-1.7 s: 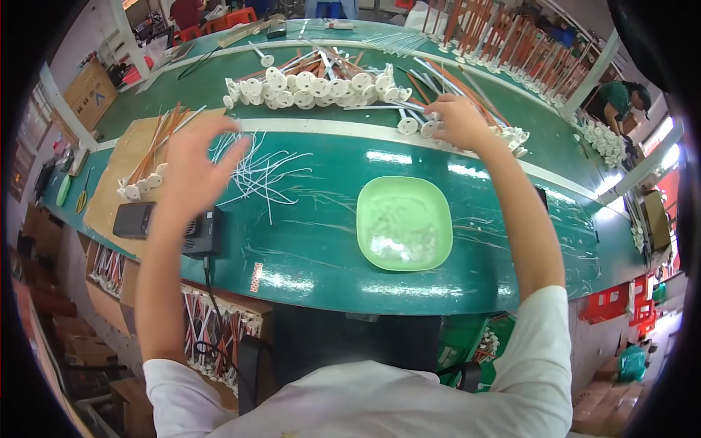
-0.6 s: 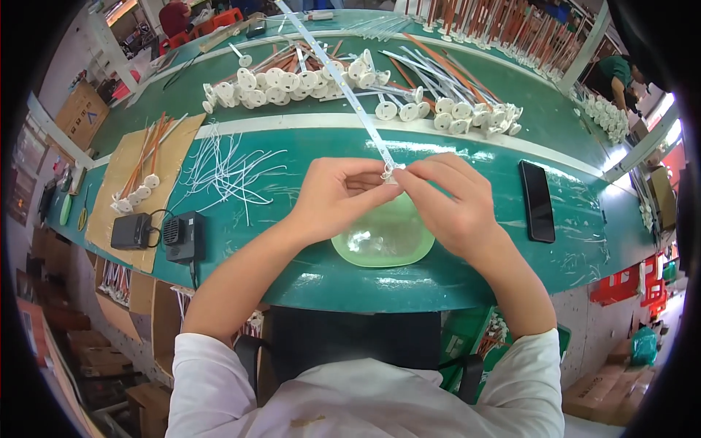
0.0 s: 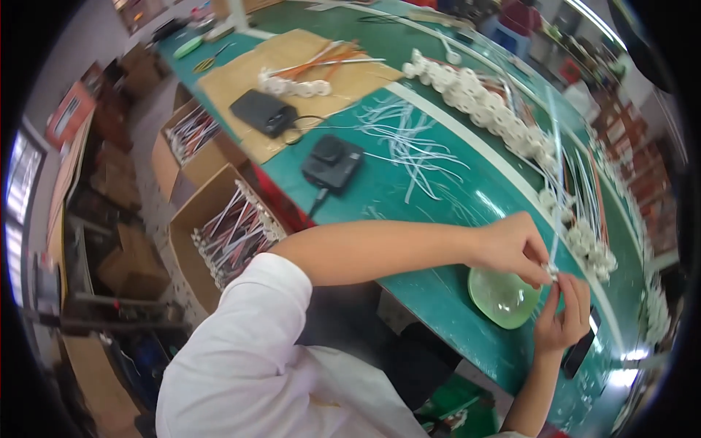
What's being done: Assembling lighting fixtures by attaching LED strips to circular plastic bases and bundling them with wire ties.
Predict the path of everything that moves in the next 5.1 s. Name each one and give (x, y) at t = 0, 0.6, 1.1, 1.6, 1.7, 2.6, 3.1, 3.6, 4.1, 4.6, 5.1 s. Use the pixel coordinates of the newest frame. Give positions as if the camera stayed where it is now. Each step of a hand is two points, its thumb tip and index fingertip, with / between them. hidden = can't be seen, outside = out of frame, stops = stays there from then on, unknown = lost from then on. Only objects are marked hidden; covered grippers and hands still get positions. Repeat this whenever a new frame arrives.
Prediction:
LED strip with round white base: (558, 186) (502, 108) (531, 146) (556, 192) (556, 194) (571, 214) (575, 228) (578, 232) (571, 216) (420, 94) (333, 57)
left hand: (543, 281)/(543, 275) (549, 212)/(544, 192) (552, 244)/(545, 232) (556, 223)/(567, 235) (553, 209)/(566, 222) (542, 184)/(565, 215) (550, 261)/(565, 229) (547, 265)/(559, 233) (526, 244)/(531, 214) (452, 69)/(449, 78) (333, 64)/(315, 55)
right hand: (560, 284)/(565, 276) (503, 300)/(507, 275) (514, 291)/(518, 288) (529, 261)/(541, 256) (528, 260)/(541, 255) (522, 270)/(530, 269) (551, 274)/(560, 271) (543, 282)/(555, 276) (533, 284)/(556, 272) (534, 259)/(549, 252) (547, 257)/(549, 253)

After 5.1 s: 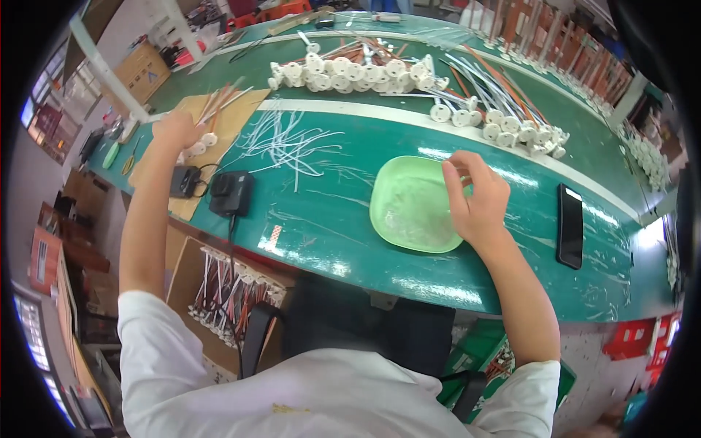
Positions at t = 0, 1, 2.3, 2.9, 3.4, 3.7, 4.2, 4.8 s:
LED strip with round white base: (208, 112) (219, 97) stops
LED strip with round white base: hidden hidden (451, 96) (444, 90) (379, 62) (385, 73) (395, 74) (386, 73)
left hand: (211, 117)/(198, 117) (395, 133)/(401, 134) (441, 169)/(458, 159) (437, 164)/(453, 153) (431, 147)/(430, 126) (439, 159)/(440, 136) (443, 169)/(446, 146) (442, 161)/(442, 140)
right hand: (453, 165)/(454, 160) (548, 126)/(552, 123) (455, 170)/(457, 160) (452, 169)/(453, 159) (431, 229)/(426, 213) (427, 230)/(425, 223) (427, 238)/(422, 232) (428, 207)/(428, 200)

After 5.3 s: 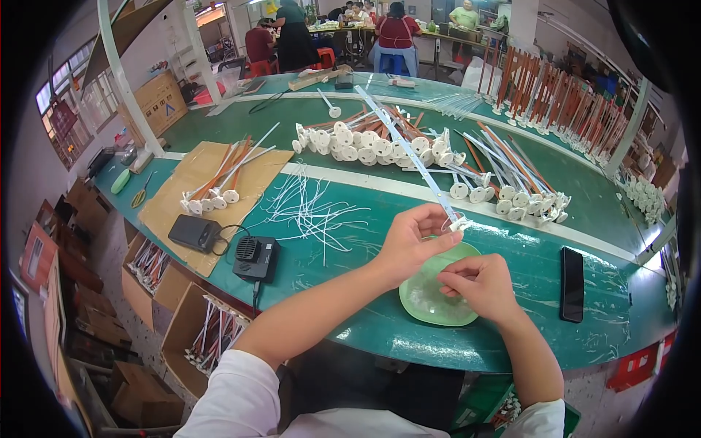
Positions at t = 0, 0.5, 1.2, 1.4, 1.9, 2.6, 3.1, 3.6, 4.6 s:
LED strip with round white base: (412, 157) (419, 167) (430, 172) (429, 173) (408, 208) (408, 206) (429, 194) (407, 221) (493, 229)
left hand: (462, 238)/(460, 218) (459, 249)/(467, 221) (452, 244)/(467, 216) (453, 253)/(465, 217) (455, 258)/(457, 215) (455, 249)/(460, 219) (460, 248)/(468, 228) (461, 253)/(467, 212) (409, 290)/(406, 279)
right hand: (446, 278)/(448, 277) (455, 262)/(461, 252) (457, 266)/(459, 257) (466, 265)/(469, 259) (484, 255)/(486, 253) (480, 255)/(484, 251) (480, 255)/(481, 251) (480, 252)/(485, 245) (488, 229)/(462, 237)

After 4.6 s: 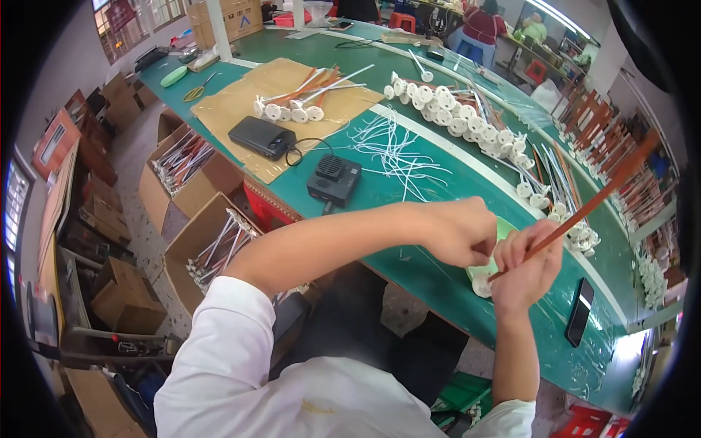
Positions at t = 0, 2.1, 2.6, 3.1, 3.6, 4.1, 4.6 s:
bundle of LED strips with white bases: (303, 95) (320, 39) (448, 144) (439, 141) (438, 155) (447, 166) (468, 203)
left hand: (479, 254)/(475, 244) (348, 2)/outside (454, 166)/(440, 130) (457, 173)/(456, 145) (485, 79)/(465, 51) (499, 87)/(481, 63) (553, 78)/(526, 139)
right hand: (564, 224)/(543, 222) (581, 392)/(571, 391) (427, 153)/(460, 135) (403, 108)/(442, 78) (415, 45)/(435, 31) (450, 68)/(440, 42) (420, 191)/(452, 133)

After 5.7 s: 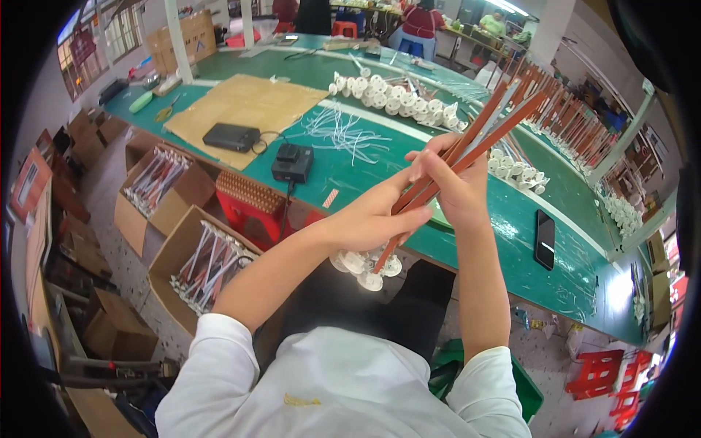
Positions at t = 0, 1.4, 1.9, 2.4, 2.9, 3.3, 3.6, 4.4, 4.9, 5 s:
bundle of LED strips with white bases: (436, 181) (292, 158) (323, 162) (420, 242) (429, 253) (429, 252) (413, 213) (418, 249) (423, 265) (427, 275)
white wire tie: hidden hidden (389, 135) (412, 257) (403, 273) (411, 277) (410, 245) (398, 276) (404, 281) (401, 290)
left hand: (430, 214)/(438, 176) (292, 152)/(304, 173) (322, 159)/(343, 159) (411, 262)/(421, 249) (410, 281)/(414, 266) (408, 279)/(417, 271) (409, 241)/(409, 241) (404, 267)/(417, 276) (416, 281)/(414, 286) (415, 289)/(411, 288)
right hand: (424, 155)/(428, 153) (384, 155)/(381, 150) (408, 140)/(407, 138) (430, 281)/(439, 278) (413, 292)/(413, 278) (417, 286)/(423, 279) (422, 278)/(451, 275) (412, 280)/(419, 268) (408, 293)/(413, 289) (409, 298)/(407, 297)

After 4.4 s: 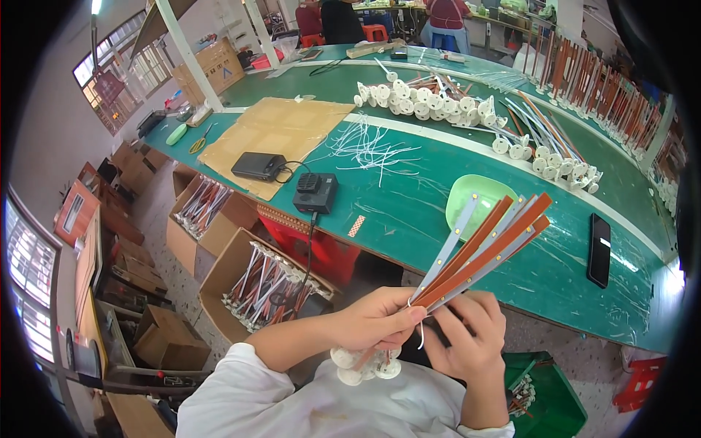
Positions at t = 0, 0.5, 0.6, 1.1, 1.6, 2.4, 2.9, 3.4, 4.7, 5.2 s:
bundle of LED strips with white bases: (441, 287) (449, 303) (454, 313) (446, 302) (459, 324) (457, 321) (446, 301) (439, 287) (447, 297) (363, 279)
white wire tie: (417, 318) (427, 321) (424, 329) (423, 322) (431, 341) (430, 341) (425, 319) (418, 308) (423, 315) hidden
left hand: (423, 310)/(441, 317) (438, 323)/(440, 325) (437, 332)/(436, 327) (434, 321)/(426, 317) (440, 339)/(433, 332) (441, 339)/(432, 336) (435, 315)/(431, 313) (422, 311)/(418, 302) (427, 317)/(437, 288) (354, 265)/(389, 268)
right hand: (435, 321)/(440, 310) (432, 333)/(437, 330) (432, 338)/(431, 337) (441, 322)/(448, 319) (434, 336)/(433, 329) (439, 341)/(428, 338) (438, 324)/(442, 317) (435, 316)/(444, 302) (440, 319)/(437, 309) (458, 227)/(454, 227)

